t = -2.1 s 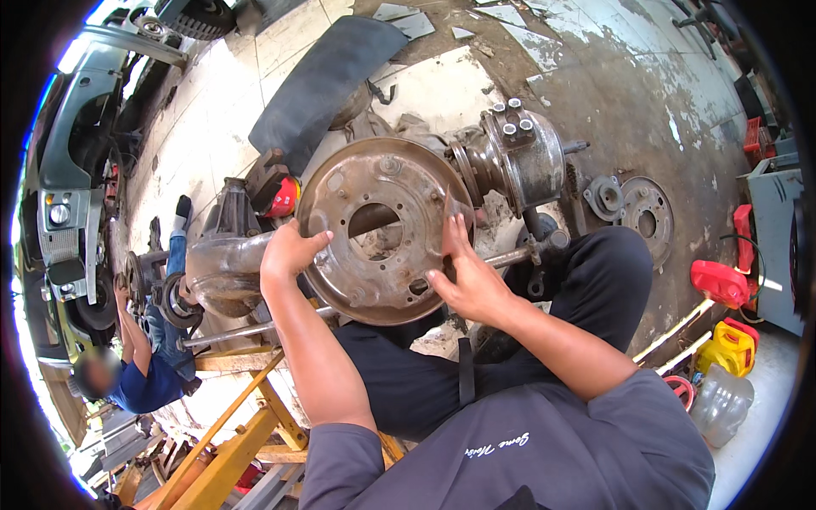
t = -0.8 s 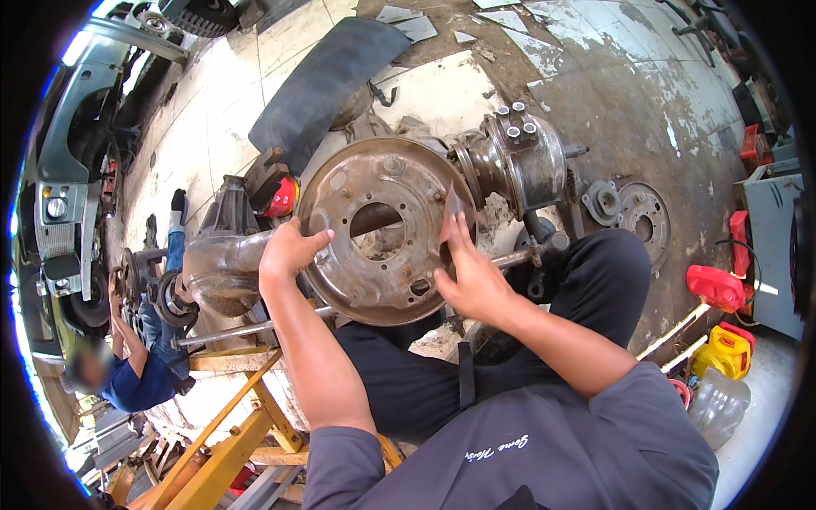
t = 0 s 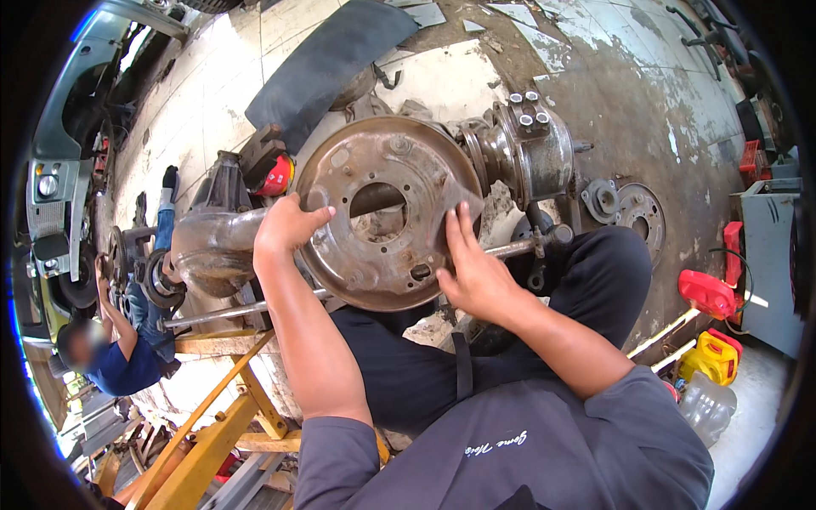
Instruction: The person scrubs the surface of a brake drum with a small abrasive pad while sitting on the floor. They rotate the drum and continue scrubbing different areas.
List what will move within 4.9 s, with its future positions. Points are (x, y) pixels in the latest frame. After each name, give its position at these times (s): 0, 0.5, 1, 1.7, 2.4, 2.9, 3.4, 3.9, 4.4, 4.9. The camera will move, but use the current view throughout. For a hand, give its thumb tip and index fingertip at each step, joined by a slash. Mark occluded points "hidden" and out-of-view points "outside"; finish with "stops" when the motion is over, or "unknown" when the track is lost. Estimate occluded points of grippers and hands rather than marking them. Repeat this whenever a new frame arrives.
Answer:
small brown abrasive pad: (460, 204) (459, 195) (480, 182) (466, 220) (449, 209) (425, 230) (436, 225) (468, 200) (459, 224) (463, 217)
left hand: (330, 216)/(303, 206) (330, 212)/(299, 205) (329, 206)/(299, 204) (330, 204)/(299, 197) (330, 206)/(297, 196) (328, 207)/(294, 194) (329, 208)/(296, 194) (330, 205)/(295, 189) (334, 203)/(300, 189) (335, 198)/(305, 188)
right hand: (444, 270)/(456, 210) (444, 239)/(459, 190) (492, 215)/(496, 190) (468, 255)/(455, 214) (405, 250)/(440, 197) (410, 260)/(425, 211) (423, 263)/(432, 215) (435, 254)/(450, 204) (442, 285)/(437, 236) (453, 278)/(447, 231)

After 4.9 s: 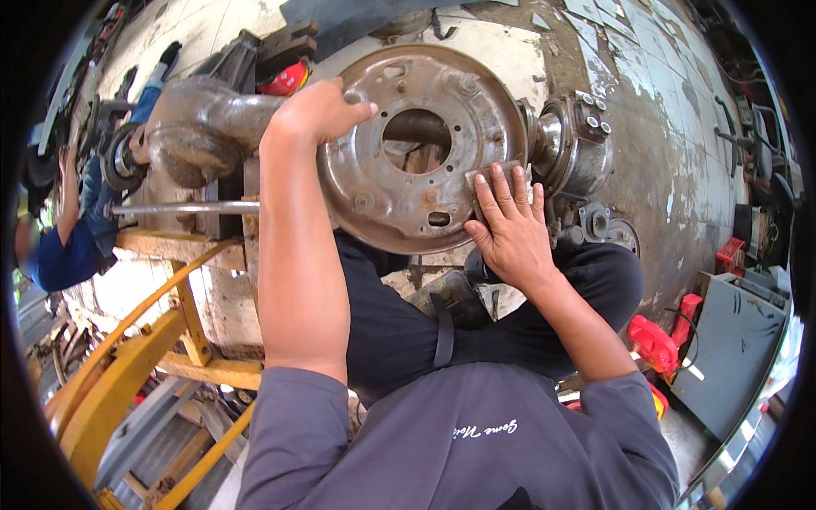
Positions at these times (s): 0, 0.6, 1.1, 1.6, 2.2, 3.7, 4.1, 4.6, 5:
small brown abrasive pad: (495, 180) (462, 207) (462, 213) (463, 220) (464, 220) (470, 212) (473, 204) (470, 223) (464, 221)
left hand: (369, 109)/(333, 89) (373, 112)/(332, 81) (374, 111)/(333, 84) (371, 108)/(337, 91) (371, 110)/(334, 87) (383, 95)/(338, 66) (381, 92)/(334, 65) (375, 97)/(329, 69) (379, 98)/(335, 69)
right hand: (462, 237)/(472, 188) (442, 266)/(448, 212) unknown

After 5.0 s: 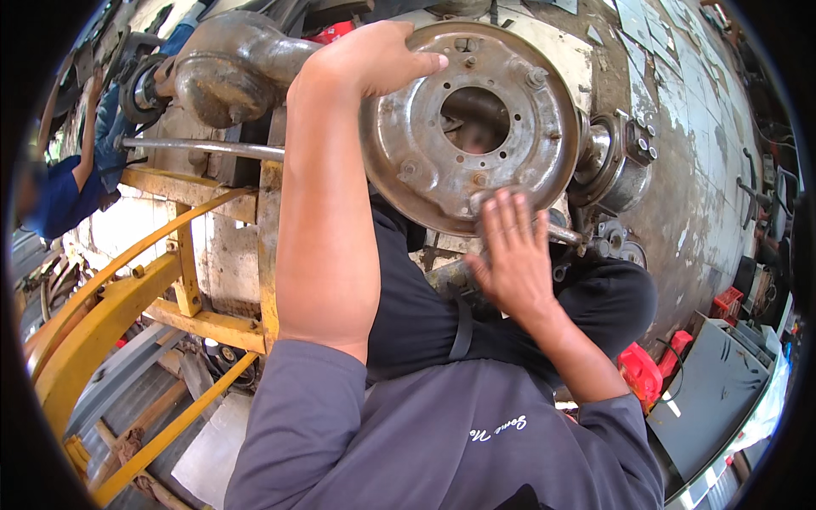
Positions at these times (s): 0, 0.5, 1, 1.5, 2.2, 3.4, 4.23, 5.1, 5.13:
small brown abrasive pad: (497, 212) (515, 201) (529, 205) (549, 200) (533, 204) (519, 210) (496, 224) (527, 205) (529, 208)
left hand: (444, 68)/(397, 30) (444, 67)/(400, 27) (435, 63)/(395, 35) (449, 66)/(405, 26) (459, 67)/(420, 27) (444, 66)/(408, 30) unknown
right hand: (469, 252)/(495, 199) (481, 246)/(500, 196) (534, 240)/(537, 202) (534, 240)/(539, 197) (522, 255)/(520, 208) (508, 259)/(506, 213) (498, 255)/(497, 207) (509, 255)/(515, 205) (516, 248)/(526, 198)

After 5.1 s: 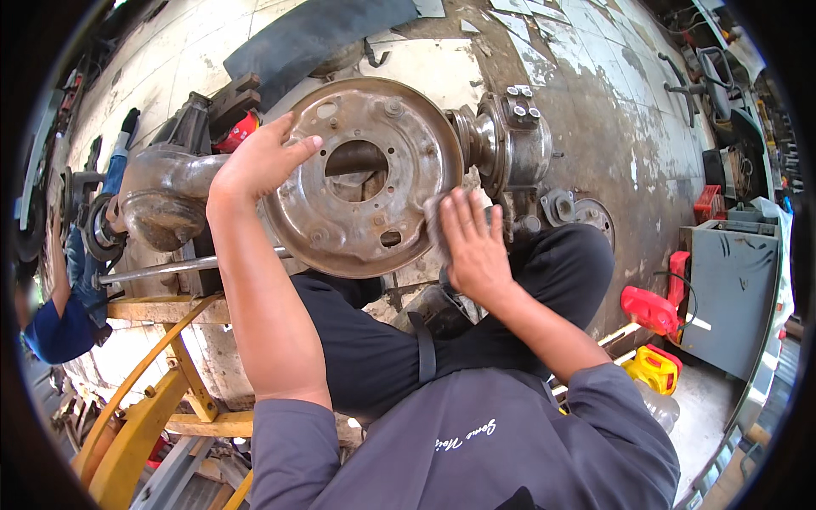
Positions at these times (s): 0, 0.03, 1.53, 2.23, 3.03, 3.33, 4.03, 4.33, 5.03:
small brown abrasive pad: (446, 214) (449, 215) (448, 208) (428, 238) (403, 250) (400, 262) (439, 210) (436, 206) (406, 226)
left hand: (317, 140)/(288, 121) (316, 141)/(287, 122) (316, 135)/(285, 113) (318, 135)/(288, 117) (321, 136)/(292, 115) (324, 133)/(293, 111) (326, 142)/(298, 115) (329, 146)/(296, 117) (303, 167)/(270, 141)
right hand: (450, 264)/(433, 219) (454, 256)/(441, 209) (469, 237)/(453, 191) (448, 261)/(427, 219) (430, 280)/(398, 251) (428, 274)/(408, 234) (432, 251)/(423, 203) (419, 247)/(416, 206) (412, 250)/(399, 212)

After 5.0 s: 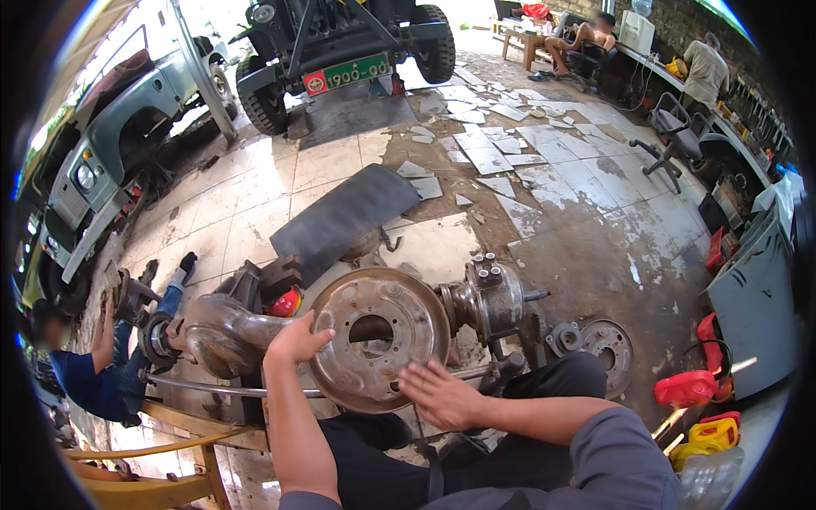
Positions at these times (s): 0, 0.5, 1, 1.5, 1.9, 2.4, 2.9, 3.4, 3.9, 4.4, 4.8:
small brown abrasive pad: (414, 380) (445, 341) (408, 384) (421, 369) (409, 392) (428, 353) (414, 386) (431, 346) (422, 384) (442, 333) (443, 340)
right hand: (421, 399)/(408, 369) (425, 380)/(419, 350) (413, 409)/(399, 379) (407, 408)/(404, 369) (404, 424)/(398, 381) (410, 396)/(412, 354) (408, 425)/(400, 386) (418, 382)/(416, 349) (420, 399)/(412, 370) (430, 368)/(426, 338) (428, 371)/(426, 340)

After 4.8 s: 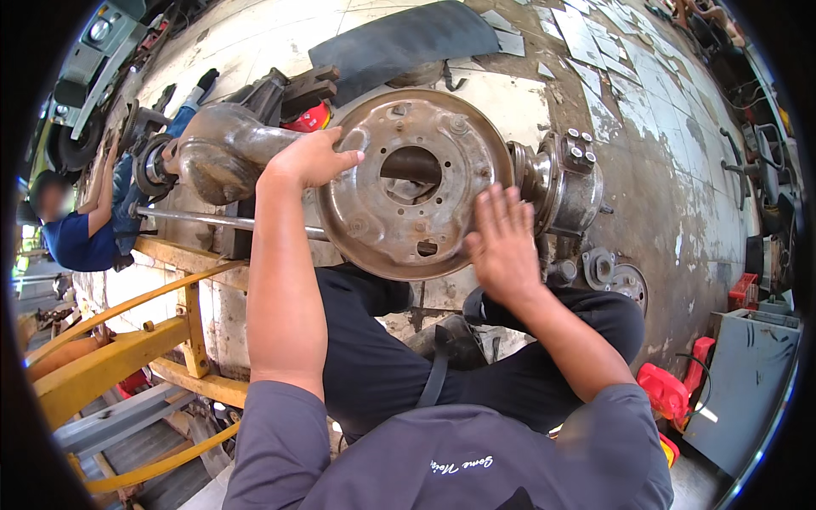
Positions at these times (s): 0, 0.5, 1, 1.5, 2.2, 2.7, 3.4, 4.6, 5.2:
small brown abrasive pad: (495, 210) (466, 229) (475, 221) (485, 194) (472, 220) (462, 236) (440, 249) (453, 256) (480, 231)
right hand: (464, 241)/(474, 202) (457, 250)/(462, 208) (457, 251)/(463, 210) (454, 244)/(467, 202) (447, 261)/(470, 210) (428, 294)/(444, 239) (420, 311)/(428, 254) (430, 295)/(446, 240) (441, 280)/(460, 228)

